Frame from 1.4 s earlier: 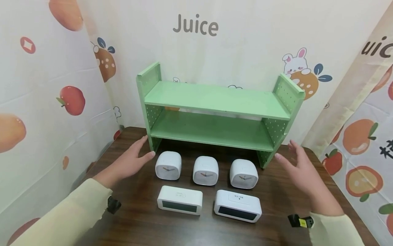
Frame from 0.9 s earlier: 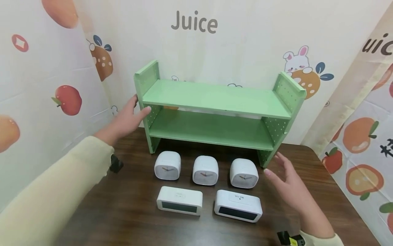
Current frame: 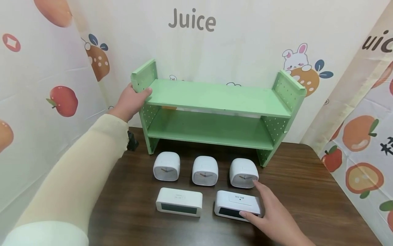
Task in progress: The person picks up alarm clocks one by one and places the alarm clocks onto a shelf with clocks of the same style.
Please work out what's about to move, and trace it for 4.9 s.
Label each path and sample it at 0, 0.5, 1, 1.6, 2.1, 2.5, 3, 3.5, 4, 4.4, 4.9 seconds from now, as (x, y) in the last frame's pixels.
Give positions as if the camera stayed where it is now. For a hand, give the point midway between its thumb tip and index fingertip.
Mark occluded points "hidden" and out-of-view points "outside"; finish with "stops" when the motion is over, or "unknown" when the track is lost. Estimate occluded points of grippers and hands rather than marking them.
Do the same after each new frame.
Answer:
white rectangular digital alarm clock: (238, 206) (238, 206) (235, 205) (236, 205) (236, 205) (238, 205) (235, 202) (230, 187) (214, 159) (210, 134) (204, 95)
right hand: (248, 196) (241, 204) (240, 205) (242, 204) (243, 203) (244, 202) (242, 199) (237, 181) (222, 153) (218, 128) (211, 86)

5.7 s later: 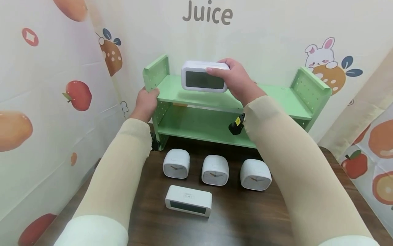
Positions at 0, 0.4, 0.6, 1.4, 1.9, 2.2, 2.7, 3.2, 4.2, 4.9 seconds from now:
white rectangular digital alarm clock: (204, 77) (200, 82) (200, 84) (196, 83) stops
right hand: (211, 68) (205, 73) (205, 76) (201, 74) (201, 74) (205, 71) (221, 69) (231, 82) (206, 142) (198, 177)

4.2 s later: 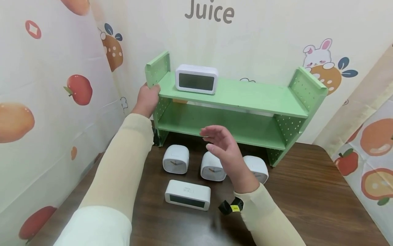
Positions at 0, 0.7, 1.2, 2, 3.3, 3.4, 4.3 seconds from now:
off-white rectangular digital alarm clock: (187, 195) (187, 195) (187, 195) (189, 195) (190, 199) (190, 200) (215, 178)
right hand: (207, 138) (198, 172) (196, 187) (194, 195) (196, 197) (196, 198) (223, 175)

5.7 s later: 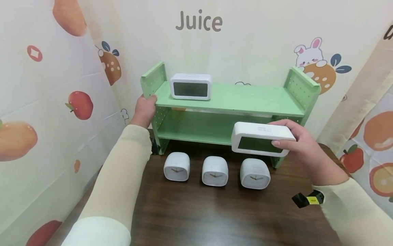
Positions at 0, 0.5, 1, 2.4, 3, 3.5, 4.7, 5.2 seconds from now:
off-white rectangular digital alarm clock: (262, 139) (270, 115) (260, 94) (250, 91) stops
right hand: (273, 134) (281, 109) (268, 87) (257, 85) (256, 86) (257, 86) (275, 89) (287, 109)

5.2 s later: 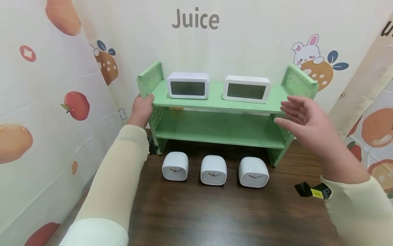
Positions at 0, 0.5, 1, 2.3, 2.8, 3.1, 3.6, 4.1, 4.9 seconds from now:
white rounded square analog alarm clock: (254, 172) (254, 172) (254, 172) (253, 172) (253, 172) (254, 171) (258, 165) (259, 154) (266, 134)
right hand: (285, 107) (282, 130) (269, 146) (255, 170) (254, 170) (255, 169) (261, 162) (261, 151) (268, 129)

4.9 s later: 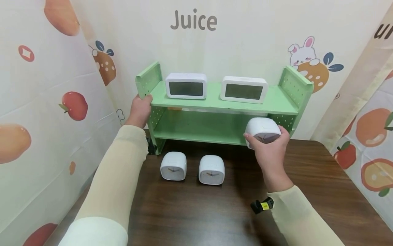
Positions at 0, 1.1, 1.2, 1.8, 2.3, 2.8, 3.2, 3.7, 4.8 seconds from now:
white rounded square analog alarm clock: (263, 134) (256, 129) (256, 129) (253, 128) stops
left hand: (149, 92) (148, 91) (149, 91) (149, 91) (148, 91) (149, 91) (149, 91) (148, 95) (154, 152)
right hand: (265, 129) (257, 123) (257, 124) (254, 123) (254, 123) (259, 124) (295, 115) (298, 109) (289, 105)

